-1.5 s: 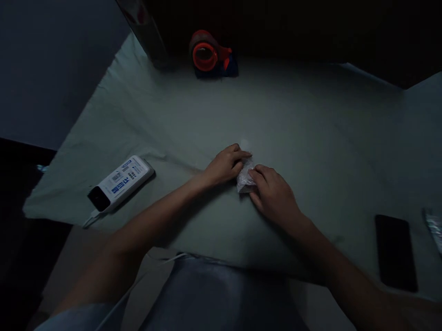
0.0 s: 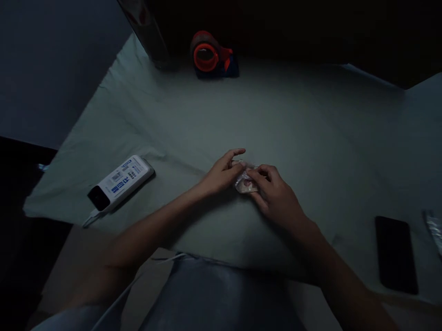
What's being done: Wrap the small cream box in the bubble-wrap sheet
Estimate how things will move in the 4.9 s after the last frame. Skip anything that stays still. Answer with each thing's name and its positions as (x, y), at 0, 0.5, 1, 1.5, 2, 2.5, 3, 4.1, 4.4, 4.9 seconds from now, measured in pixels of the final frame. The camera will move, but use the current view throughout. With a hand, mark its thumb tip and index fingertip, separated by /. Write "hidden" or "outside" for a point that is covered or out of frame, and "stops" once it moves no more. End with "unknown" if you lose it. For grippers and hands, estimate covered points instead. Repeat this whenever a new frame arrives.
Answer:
small cream box: (247, 182) (249, 195) (248, 200) (248, 203) (252, 205) (246, 205) (246, 192) (246, 187) stops
clear bubble-wrap sheet: (246, 178) (250, 192) (248, 198) (249, 200) (253, 200) (246, 202) (250, 187) (253, 176) (252, 180) (250, 177)
left hand: (244, 165)/(248, 156) (255, 209)/(255, 181) (256, 212)/(258, 186) (253, 221)/(257, 177) (250, 221)/(250, 177) (243, 211)/(244, 186) (237, 204)/(252, 166) (229, 189)/(238, 171) (211, 191)/(226, 174) (226, 177)/(230, 163)
right hand: (253, 190)/(247, 172) (264, 196)/(265, 175) (265, 196)/(257, 197) (270, 215)/(269, 191) (257, 206)/(261, 184) (263, 204)/(261, 188) (267, 191)/(263, 194) (264, 187)/(265, 167) (282, 190)/(284, 170) (280, 190)/(276, 169)

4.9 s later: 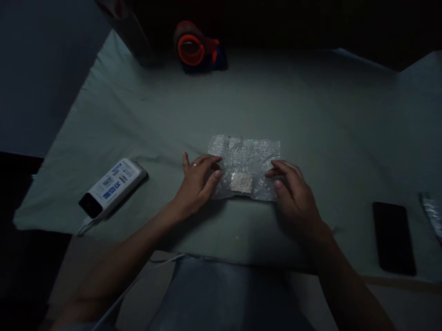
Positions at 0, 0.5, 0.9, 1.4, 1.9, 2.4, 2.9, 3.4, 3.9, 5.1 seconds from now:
small cream box: (241, 183) (241, 183) (241, 183) (297, 182) (313, 174) (245, 181) stops
clear bubble-wrap sheet: (244, 172) (240, 182) (240, 181) (240, 181) (240, 181) (240, 181) (240, 181) (245, 170) stops
left hand: (220, 174)/(223, 160) (231, 222)/(241, 217) (234, 235)/(250, 232) (240, 233)/(253, 221) (240, 233)/(254, 221) (249, 232)/(259, 224) (238, 229)/(252, 217) (239, 185)/(236, 180) (234, 174)/(230, 177) (221, 173)/(216, 174)
right hand: (276, 183)/(271, 162) (263, 191)/(257, 176) (245, 193)/(243, 172) (300, 192)/(304, 173) (307, 190)/(318, 180) (252, 190)/(253, 185) (252, 195)/(254, 183) (271, 183)/(272, 186) (271, 175)/(271, 171) (242, 194)/(234, 180)

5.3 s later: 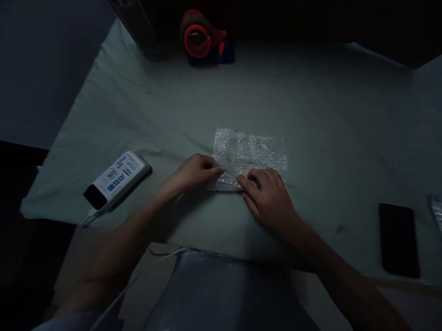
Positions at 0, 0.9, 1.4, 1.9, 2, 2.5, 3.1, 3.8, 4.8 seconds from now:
clear bubble-wrap sheet: (249, 164) (260, 166) (262, 166) (261, 164) (258, 162) (248, 164) stops
left hand: (225, 169)/(215, 176) (238, 174)/(244, 159) (245, 193)/(246, 191) (249, 191)/(250, 188) (249, 191)/(253, 187) (250, 193)/(255, 185) (252, 158)/(251, 164) (246, 157)/(242, 157) (249, 151)/(245, 151)
right hand: (246, 190)/(238, 176) (253, 191)/(243, 177) (280, 183)/(279, 168) (275, 183)/(281, 167) (268, 182)/(272, 166) (259, 186)/(248, 171) (254, 191)/(244, 181) (249, 194)/(243, 186) (254, 191)/(245, 185)

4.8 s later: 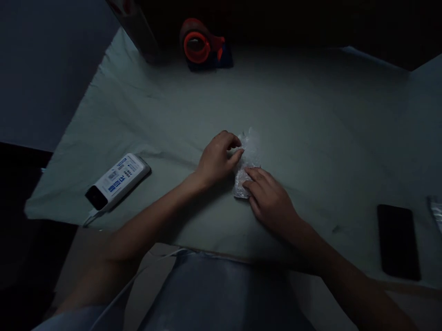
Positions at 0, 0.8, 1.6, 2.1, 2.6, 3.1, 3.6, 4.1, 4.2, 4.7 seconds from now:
small cream box: (245, 187) (244, 172) (248, 176) (250, 170) (248, 179) (246, 189) (240, 186) (247, 191) (247, 190) (244, 198)
clear bubble-wrap sheet: (247, 165) (244, 161) (247, 170) (249, 169) (247, 176) (246, 187) (240, 184) (247, 188) (247, 187) (243, 196)
left hand: (246, 152)/(242, 152) (243, 164)/(248, 157) (234, 160)/(232, 158) (239, 156)/(240, 157) (252, 186)/(250, 165) (253, 198)/(253, 175) (247, 195)/(244, 172) (245, 205)/(246, 170) (245, 204)/(247, 171) (244, 208)/(248, 182)
right hand: (251, 191)/(242, 186) (250, 166)/(243, 166) (251, 184)/(247, 165) (254, 176)/(251, 160) (253, 191)/(248, 171) (256, 177)/(253, 179) (246, 212)/(243, 190) (249, 205)/(266, 161) (249, 203)/(265, 162) (259, 198)/(246, 193)

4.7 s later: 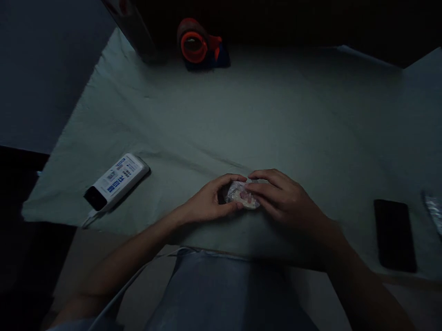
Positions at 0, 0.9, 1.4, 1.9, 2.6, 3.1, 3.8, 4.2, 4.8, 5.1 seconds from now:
small cream box: (244, 196) (243, 191) (243, 187) (243, 187) (243, 187) (243, 187) (268, 174) (299, 178) (277, 169) (243, 172)
clear bubble-wrap sheet: (243, 194) (245, 174) (246, 175) (249, 175) (244, 172) (243, 184) (243, 185) (236, 172) (242, 175) (242, 175)
left hand: (245, 206)/(247, 180) (242, 203)/(247, 169) (215, 194)/(236, 177) (230, 181)/(241, 176) (213, 171)/(214, 160) (218, 190)/(228, 187) (239, 240)/(250, 222) (235, 217)/(252, 205) (244, 231)/(257, 207) (242, 227)/(256, 209)
right hand: (259, 195)/(246, 190) (273, 156)/(274, 145) (273, 181)/(268, 163) (277, 178)/(266, 172) (282, 180)/(272, 173) (273, 199)/(261, 194) (272, 186)/(276, 166) (301, 189)/(309, 168) (286, 181)/(290, 173) (248, 180)/(246, 174)

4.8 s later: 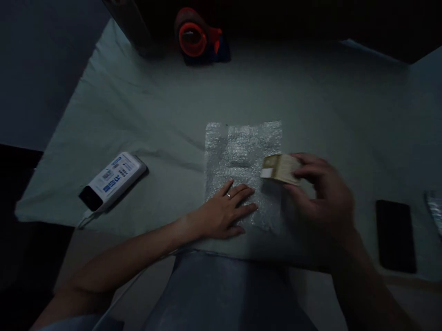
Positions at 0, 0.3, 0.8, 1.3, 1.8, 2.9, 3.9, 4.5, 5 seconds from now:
small cream box: (280, 169) (244, 172) stops
clear bubble-wrap sheet: (243, 175) (243, 175) (243, 175) (243, 175) (246, 175) (249, 157) (248, 157) (255, 159) (256, 159)
left hand: (245, 231)/(259, 207) (242, 227)/(257, 210) (236, 228)/(257, 212) (239, 229)/(258, 212) (234, 214)/(240, 205) (233, 155)/(226, 160) (224, 158)/(216, 164) (235, 164)/(232, 156) (236, 168)/(239, 146)
right hand: (289, 182)/(294, 174) (250, 179)/(248, 174) (251, 180)/(251, 175) (250, 183)/(251, 177) (259, 204)/(260, 191) (247, 184)/(240, 176) (246, 184)/(238, 172) (245, 183)/(238, 173) (254, 184)/(245, 167)

